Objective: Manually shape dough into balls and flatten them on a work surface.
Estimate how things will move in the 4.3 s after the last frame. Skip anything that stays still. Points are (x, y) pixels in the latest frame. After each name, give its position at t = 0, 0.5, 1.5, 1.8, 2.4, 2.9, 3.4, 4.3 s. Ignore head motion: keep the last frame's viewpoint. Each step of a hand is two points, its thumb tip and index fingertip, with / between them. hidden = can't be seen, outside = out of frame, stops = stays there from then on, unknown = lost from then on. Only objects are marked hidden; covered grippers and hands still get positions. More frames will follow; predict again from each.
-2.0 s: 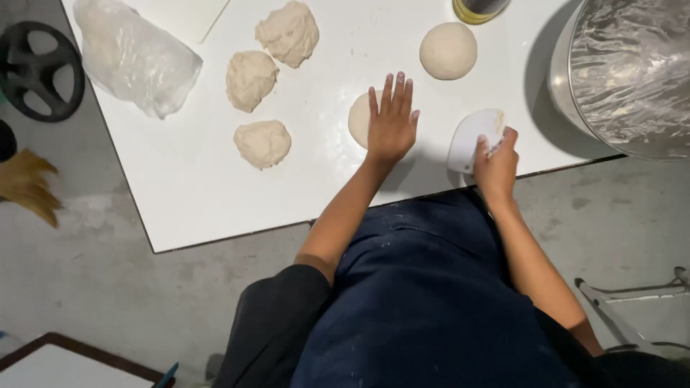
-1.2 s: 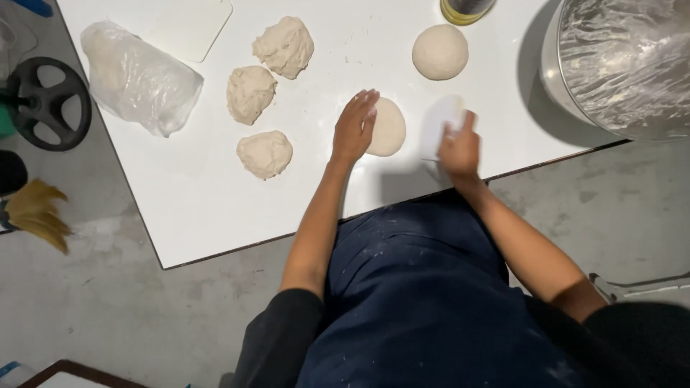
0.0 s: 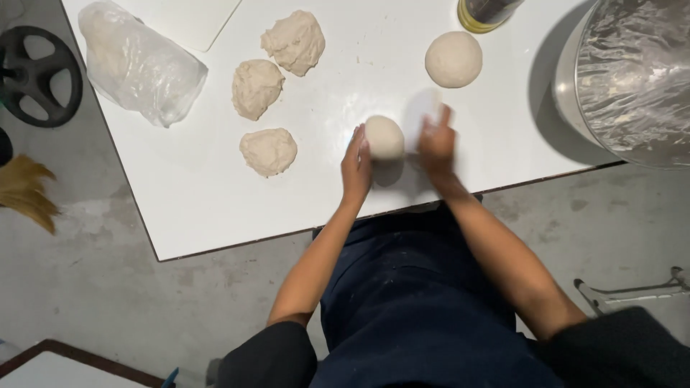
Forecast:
smooth dough ball: (384, 138) (384, 141) (370, 135) (370, 125) (386, 131) (384, 125) (379, 126) (379, 131)
white plastic dough scraper: (423, 121) (444, 122) (436, 142) (443, 103) (419, 135) (404, 118) (397, 112) (401, 121)
left hand: (363, 141)/(359, 124) (355, 139)/(348, 123) (343, 111)/(343, 93) (332, 142)/(330, 129) (363, 120)/(360, 100) (372, 130)/(368, 109) (362, 133)/(359, 114) (356, 136)/(353, 115)
right hand: (426, 120)/(440, 107) (451, 116)/(464, 101) (435, 139)/(444, 130) (455, 96)/(470, 80) (437, 124)/(452, 112) (408, 117)/(423, 102) (406, 104)/(418, 87) (404, 117)/(415, 99)

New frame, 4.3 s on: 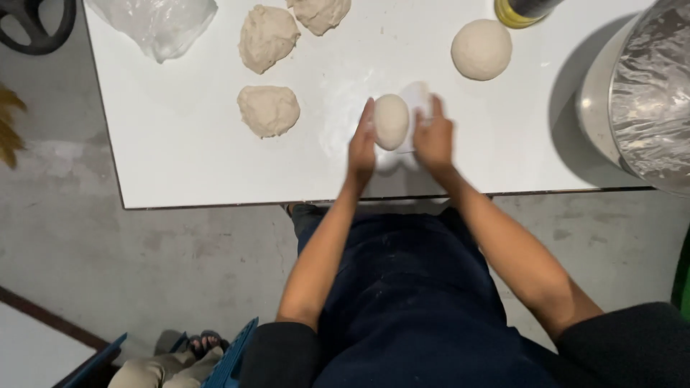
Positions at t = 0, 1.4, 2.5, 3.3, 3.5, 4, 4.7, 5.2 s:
smooth dough ball: (390, 121) (405, 122) (412, 132) (410, 130) (400, 137) (402, 131) (396, 122) (413, 133)
white plastic dough scraper: (414, 115) (459, 107) (432, 127) (476, 139) (417, 121) (422, 114) (448, 131) (434, 136)
left hand: (367, 122)/(368, 99) (353, 125)/(354, 113) (340, 124)/(339, 102) (350, 98)/(349, 77) (352, 117)/(353, 96) (372, 144)/(369, 128) (358, 107)/(353, 88) (393, 121)/(388, 98)
right hand: (419, 111)/(433, 95) (472, 98)/(484, 83) (437, 127)/(446, 113) (486, 134)/(501, 125) (429, 118)/(440, 103) (430, 114)/(442, 104) (457, 137)/(472, 118) (442, 135)/(451, 129)

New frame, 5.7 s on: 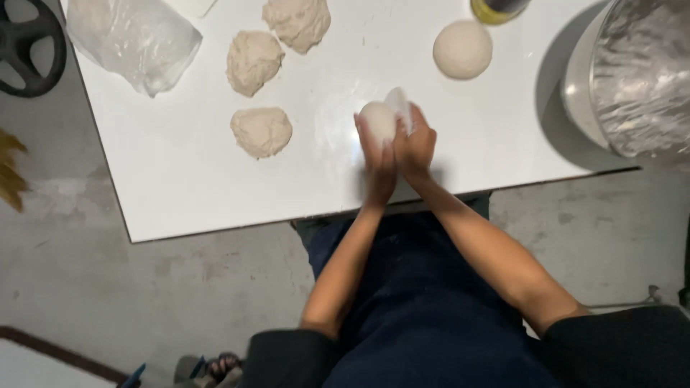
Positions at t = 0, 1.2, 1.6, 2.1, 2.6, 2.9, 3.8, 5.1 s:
white plastic dough scraper: (398, 112) (475, 124) stops
left hand: (386, 141)/(360, 117) (338, 98)/(331, 69) (372, 98)/(362, 73) (369, 94)/(358, 67) (336, 106)/(319, 83) (360, 126)/(355, 100) (407, 124)/(396, 87) (418, 111)/(410, 76)
right hand: (403, 119)/(408, 105) (352, 141)/(341, 102) (360, 132)/(348, 110) (352, 131)/(339, 99) (357, 133)/(339, 94) (353, 107)/(347, 65) (421, 102)/(437, 63) (439, 125)/(451, 99)

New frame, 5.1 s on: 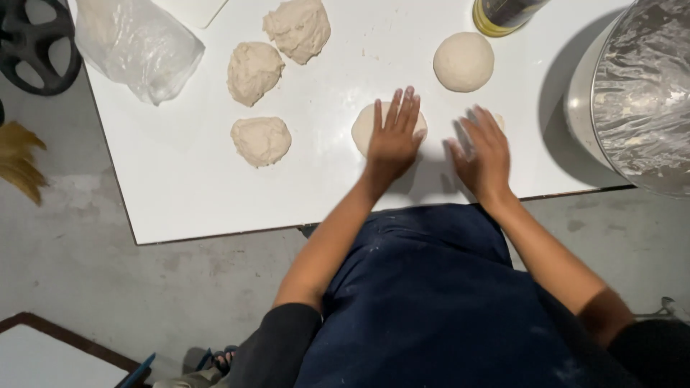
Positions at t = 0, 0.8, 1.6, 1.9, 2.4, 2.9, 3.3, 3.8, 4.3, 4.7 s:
smooth dough ball: (388, 131) (392, 124) (401, 132) (394, 132) (395, 134) (382, 127) (403, 152) (388, 136) stops
white plastic dough scraper: (483, 142) (497, 159) (476, 156) (463, 139) (471, 168) (454, 154) (459, 152) (439, 142) (412, 132) (414, 133)
left hand: (422, 131)/(415, 96) (428, 118)/(419, 86) (394, 92)/(401, 72) (380, 106)/(385, 98) (392, 98)/(405, 86) (379, 98)/(390, 90) (344, 108)/(347, 89) (356, 108)/(358, 87) (382, 130)/(388, 111) (370, 129)/(365, 107)
right hand: (444, 146)/(457, 120) (493, 165)/(517, 163) (479, 160)/(486, 164) (463, 145)/(476, 143) (486, 164)/(468, 162) (414, 171)/(437, 155) (448, 157)/(462, 155) (417, 170)/(442, 150) (412, 149)/(421, 142) (412, 147)/(422, 140)

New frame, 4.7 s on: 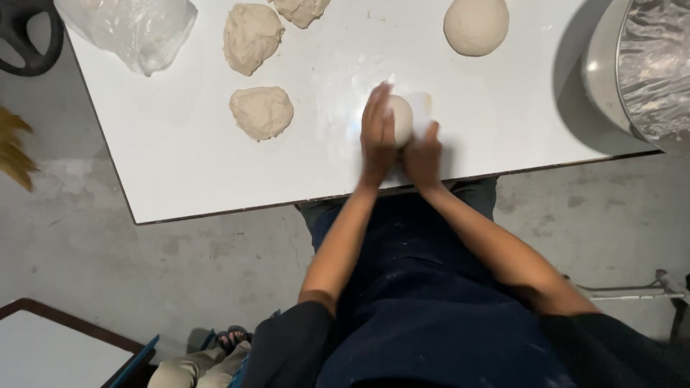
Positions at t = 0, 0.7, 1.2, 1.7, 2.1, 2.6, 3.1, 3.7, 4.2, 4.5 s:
white plastic dough scraper: (417, 120) (475, 115) (472, 117) (465, 131) (478, 108) (467, 107) (461, 101) (468, 124) (470, 111) (411, 105)
left hand: (373, 115)/(368, 92) (304, 109)/(305, 98) (336, 112)/(327, 94) (357, 90)/(350, 69) (346, 117)/(338, 98) (336, 112)/(329, 96) (324, 115)/(320, 99) (352, 95)/(348, 72) (343, 113)/(338, 95) (386, 127)/(373, 103)
right hand: (415, 135)/(425, 127) (472, 120)/(485, 120) (465, 123)/(475, 124) (467, 136)/(477, 136) (475, 113)/(492, 105) (469, 114)/(481, 109) (462, 109)/(473, 104) (473, 130)/(484, 130) (473, 117)/(485, 112) (411, 116)/(423, 111)

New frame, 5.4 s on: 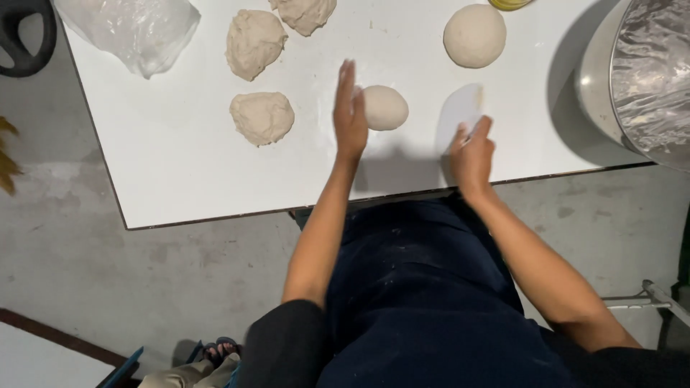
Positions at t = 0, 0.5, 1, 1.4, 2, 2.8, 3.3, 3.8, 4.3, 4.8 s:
smooth dough ball: (384, 108) (390, 106) (398, 121) (389, 106) (393, 102) (384, 108) (386, 109) (397, 106) (409, 107) (396, 121)
white plastic dough scraper: (459, 117) (462, 95) (444, 83) (410, 97) (414, 103) (451, 60) (400, 90) (415, 100) (432, 113) (442, 119)
left hand: (354, 93)/(350, 70) (354, 114)/(354, 97) (360, 146)/(361, 134) (388, 121)/(371, 97) (387, 110)/(382, 85) (371, 158)/(372, 140) (383, 138)/(363, 118) (401, 123)/(377, 96) (400, 99)/(396, 72) (376, 108)/(375, 83)
right hand: (463, 127)/(473, 124) (463, 102)/(473, 96) (446, 90)/(457, 85) (412, 107)/(422, 101) (413, 120)/(424, 111) (458, 65)/(473, 54) (408, 96)/(421, 85) (411, 119)/(428, 110) (428, 124)/(435, 129) (446, 138)/(446, 143)

